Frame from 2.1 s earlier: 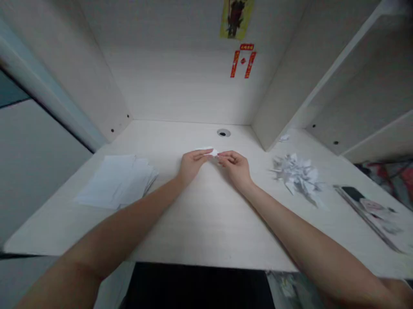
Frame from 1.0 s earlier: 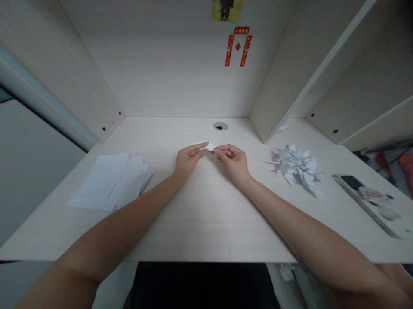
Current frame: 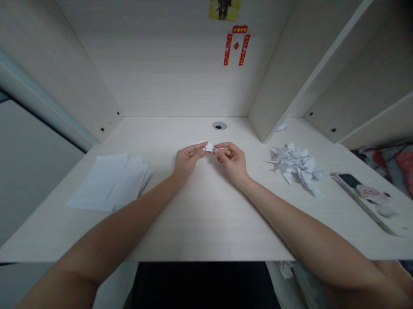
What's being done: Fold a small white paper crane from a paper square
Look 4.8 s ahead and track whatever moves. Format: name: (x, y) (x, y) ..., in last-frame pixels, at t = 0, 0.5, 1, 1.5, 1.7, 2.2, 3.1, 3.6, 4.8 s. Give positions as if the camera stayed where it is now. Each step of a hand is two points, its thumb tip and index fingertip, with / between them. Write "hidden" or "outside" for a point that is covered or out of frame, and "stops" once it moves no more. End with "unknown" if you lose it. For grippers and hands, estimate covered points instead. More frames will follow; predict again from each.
left hand: (207, 149)/(207, 143) (209, 150)/(203, 137) (210, 151)/(205, 138) (209, 152)/(200, 135) (209, 151)/(200, 136) (205, 150)/(195, 136) (204, 148)/(195, 136) (206, 150)/(197, 135) (205, 149)/(193, 134)
right hand: (214, 149)/(216, 149) (212, 154)/(217, 144) (209, 155)/(215, 145) (210, 155)/(209, 150) (209, 155)/(209, 150) (210, 156)/(211, 149) (212, 154)/(216, 148) (214, 153)/(214, 145) (206, 163)/(212, 156)

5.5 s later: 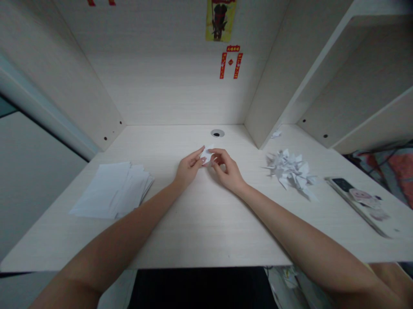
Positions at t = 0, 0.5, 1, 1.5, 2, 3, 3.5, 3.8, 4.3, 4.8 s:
left hand: (207, 159)/(207, 149) (209, 162)/(207, 152) (205, 159)/(205, 157) (207, 160)/(206, 157) (206, 160)/(203, 160) (208, 160)/(206, 159) (208, 159)/(208, 157) (208, 159)/(208, 157) (207, 159)/(206, 155) (207, 159)/(204, 152)

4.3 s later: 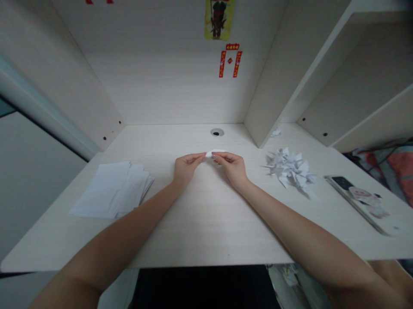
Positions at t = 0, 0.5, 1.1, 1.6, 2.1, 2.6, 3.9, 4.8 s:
partly folded white paper crane: (210, 154) (210, 154) (210, 154) (211, 154) (214, 154) (214, 154) (221, 153) (220, 151)
left hand: (207, 158)/(206, 154) (207, 158)/(204, 151) (208, 158)/(206, 153) (208, 157)/(206, 149) (212, 161)/(212, 165) stops
right hand: (214, 157)/(213, 155) (214, 157)/(214, 154) (215, 156)/(215, 152) (216, 155)/(216, 153) (214, 157)/(223, 155) (214, 157)/(223, 154) (218, 153)/(229, 149) (212, 158)/(216, 151)

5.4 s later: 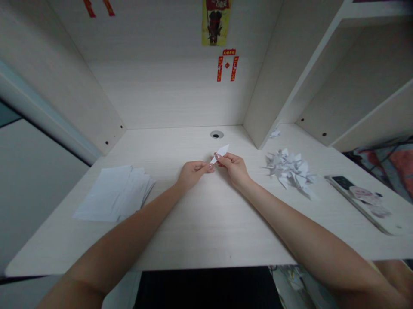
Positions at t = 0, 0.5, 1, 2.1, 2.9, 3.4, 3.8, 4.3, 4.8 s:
partly folded white paper crane: (219, 154) (220, 154) (214, 158) (206, 158) stops
left hand: (214, 166)/(213, 170) (214, 167)/(214, 170) (208, 162)/(209, 160) (207, 162)/(207, 163) (210, 164)/(208, 163) (208, 163)/(203, 165) (207, 163)/(204, 164) stops
right hand: (216, 156)/(217, 161) (219, 154)/(216, 159) (215, 158)/(210, 155) (210, 164)/(207, 157) (213, 161)/(212, 159) (210, 164)/(210, 163) stops

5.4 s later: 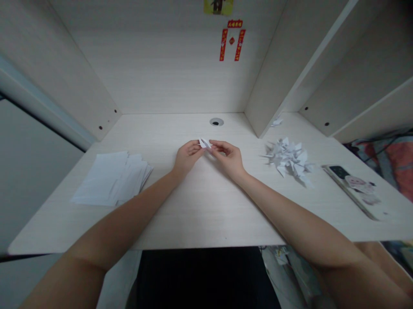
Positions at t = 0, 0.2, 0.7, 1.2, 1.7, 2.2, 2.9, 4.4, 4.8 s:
partly folded white paper crane: (205, 144) (205, 145) (204, 147) (205, 150) (202, 146) (202, 146) (202, 146) (208, 158) (208, 158)
left hand: (208, 150)/(205, 145) (208, 150)/(207, 147) (209, 150)/(207, 150) (209, 148)/(205, 153) (205, 146)/(202, 147) (204, 145)/(199, 151) (206, 146)/(203, 146) (215, 157)/(213, 156) (216, 159)/(212, 159)
right hand: (208, 150)/(209, 143) (208, 150)/(209, 144) (207, 152)/(206, 151) (209, 150)/(210, 143) (206, 153)/(206, 152) (206, 153)/(207, 152) (205, 153)/(206, 156) (209, 150)/(209, 150) (210, 149)/(211, 150)

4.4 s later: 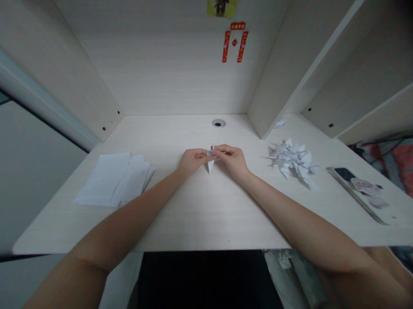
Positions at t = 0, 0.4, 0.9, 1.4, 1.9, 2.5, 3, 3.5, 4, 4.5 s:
partly folded white paper crane: (210, 159) (211, 159) (204, 151) (200, 147) (199, 147) (197, 145) (204, 150) stops
left hand: (217, 158)/(215, 157) (218, 160)/(214, 160) (209, 147)/(206, 152) (201, 141)/(202, 147) (201, 141)/(202, 147) (198, 140)/(198, 146) (209, 147)/(204, 154) (208, 146)/(206, 152) (205, 143)/(205, 151) (205, 144)/(205, 152)
right hand: (211, 151)/(211, 151) (213, 150)/(213, 151) (211, 151)/(210, 152) (208, 156)/(206, 162) (207, 159)/(205, 164) (212, 156)/(209, 162) (206, 159)/(206, 162) (205, 159)/(206, 165) (208, 155)/(206, 156) (208, 156)/(207, 155)

